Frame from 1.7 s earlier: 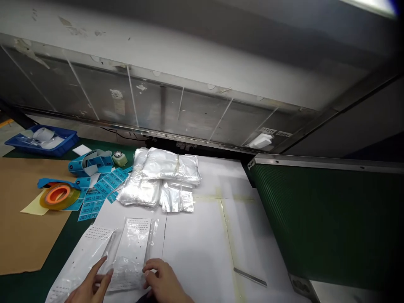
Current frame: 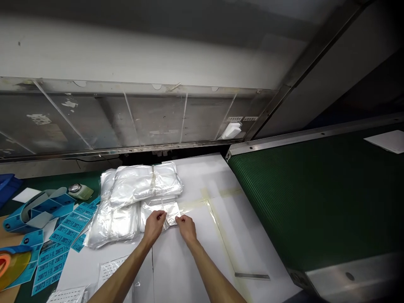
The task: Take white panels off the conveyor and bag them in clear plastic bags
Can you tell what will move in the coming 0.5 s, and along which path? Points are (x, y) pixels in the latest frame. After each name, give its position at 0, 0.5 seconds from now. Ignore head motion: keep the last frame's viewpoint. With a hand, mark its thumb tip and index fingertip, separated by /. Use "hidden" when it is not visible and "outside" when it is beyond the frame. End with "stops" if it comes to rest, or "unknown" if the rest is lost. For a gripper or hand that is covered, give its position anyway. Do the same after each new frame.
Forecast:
left hand: (165, 212)/(167, 215) (154, 214)/(157, 215)
right hand: (177, 218)/(178, 222) (163, 220)/(164, 210)

